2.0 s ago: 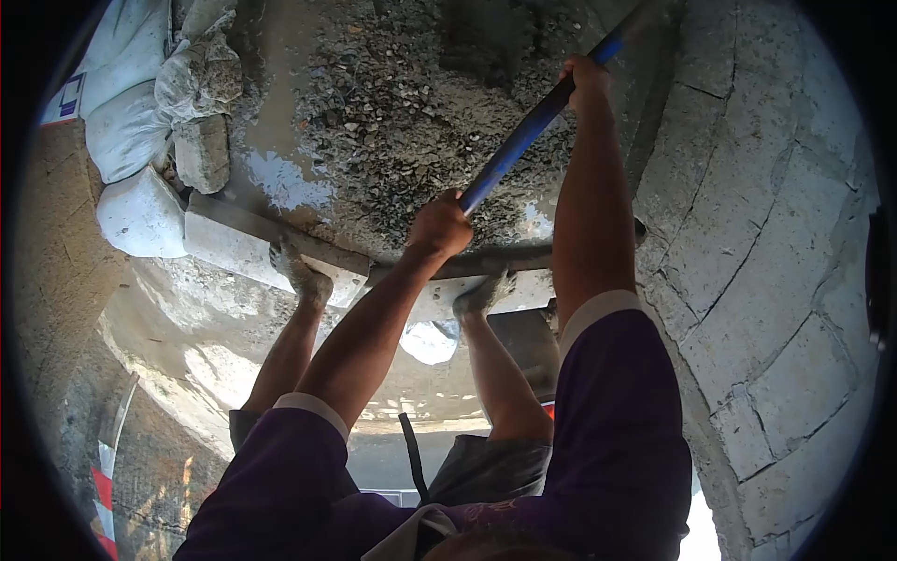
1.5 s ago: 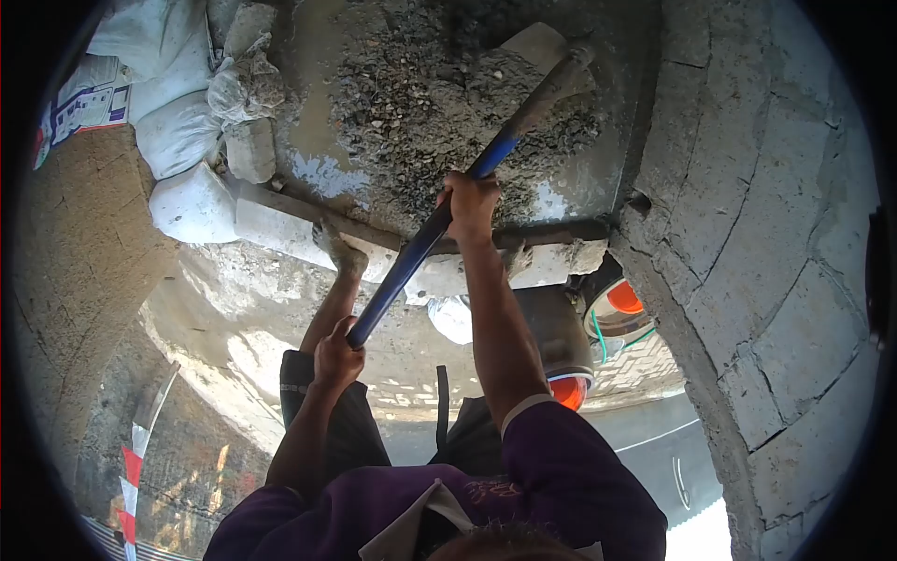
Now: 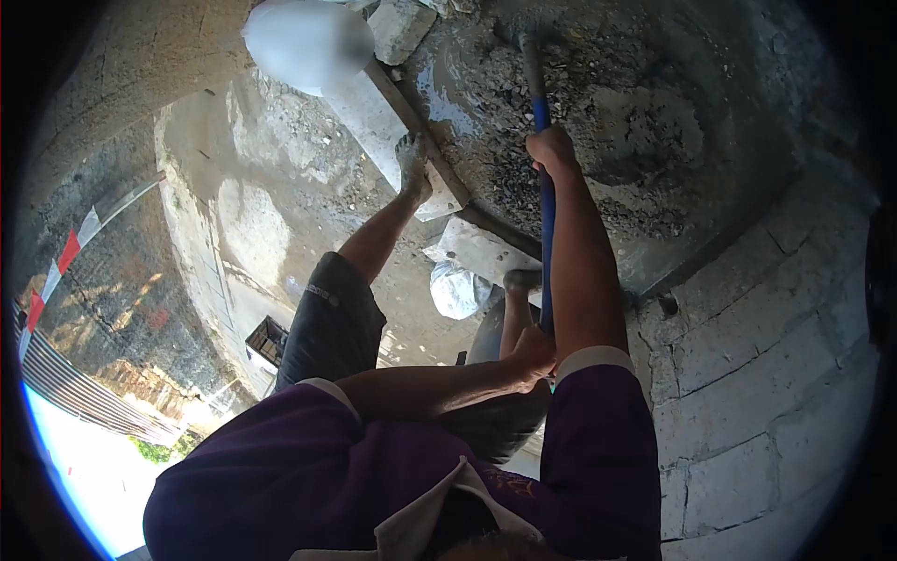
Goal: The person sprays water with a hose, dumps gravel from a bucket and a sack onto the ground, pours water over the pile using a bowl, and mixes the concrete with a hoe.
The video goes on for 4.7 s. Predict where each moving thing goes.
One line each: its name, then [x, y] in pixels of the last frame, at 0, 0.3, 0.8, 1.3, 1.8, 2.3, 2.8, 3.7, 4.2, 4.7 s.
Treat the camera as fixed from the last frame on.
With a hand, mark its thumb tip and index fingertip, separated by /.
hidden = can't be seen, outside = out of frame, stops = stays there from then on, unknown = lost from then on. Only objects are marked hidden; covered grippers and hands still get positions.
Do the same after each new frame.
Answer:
hoe with blue handle: [544, 161] [599, 208] [544, 137] [514, 161] [629, 271] [660, 300] [574, 137] [604, 182] [523, 57] [543, 121]
left hand: [512, 237]/[509, 230] [547, 431]/[550, 421] [513, 315]/[512, 301] [436, 151]/[439, 150] [554, 433]/[563, 417] [463, 279]/[473, 272] [463, 305]/[466, 290] [461, 316]/[465, 305] [479, 212]/[486, 202] [520, 319]/[513, 310]
right hand: [534, 140]/[541, 146] [581, 224]/[585, 225] [522, 154]/[529, 149] [508, 170]/[513, 173] [603, 282]/[607, 283] [627, 275]/[628, 283] [541, 148]/[544, 152] [567, 183]/[572, 186] [528, 34]/[529, 45] [537, 113]/[548, 120]

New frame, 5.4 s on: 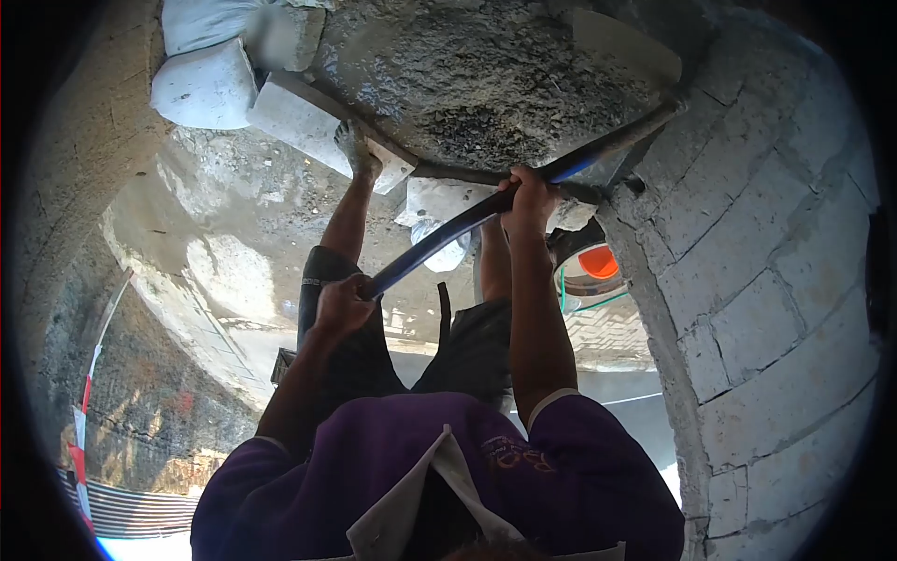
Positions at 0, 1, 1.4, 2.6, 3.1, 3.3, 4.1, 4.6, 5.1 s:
hoe with blue handle: [554, 173] [509, 99] [549, 115] [566, 107] [517, 69] [474, 35] [530, 138] [490, 17] [560, 151]
left hand: [370, 296]/[370, 285] [577, 40]/[570, 40] [646, 93]/[643, 90] [646, 75]/[641, 73] outside outside [510, 87]/[506, 90] unknown
right hand: [518, 168]/[523, 173] [473, 132]/[474, 120] [514, 125]/[513, 112] [538, 118]/[536, 104] [530, 65]/[521, 63] [501, 26]/[485, 25] [565, 156]/[561, 150] [541, 30]/[529, 28] [592, 162]/[589, 161]

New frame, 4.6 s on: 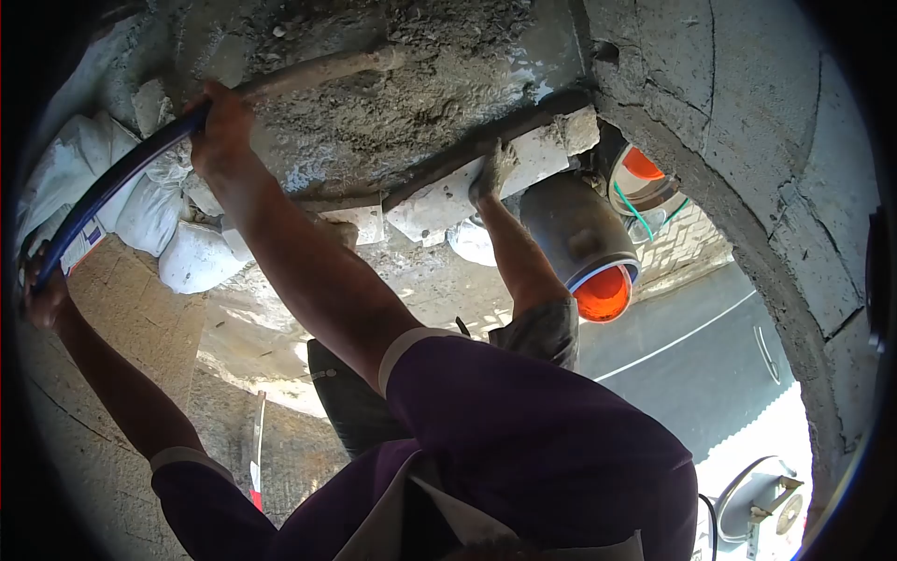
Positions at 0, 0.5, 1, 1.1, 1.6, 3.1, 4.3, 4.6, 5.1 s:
hoe with blue handle: [210, 109] [439, 101] [314, 46] [281, 51] [420, 78] [299, 126] [292, 107] [210, 93] [269, 125]
right hand: [221, 81]/[222, 87] [513, 72]/[509, 73] [381, 20]/[374, 20] [318, 23]/[314, 26] [492, 50]/[487, 51] [277, 136]/[285, 131] [287, 195]/[294, 178] [207, 105]/[212, 99] [295, 170]/[302, 159]

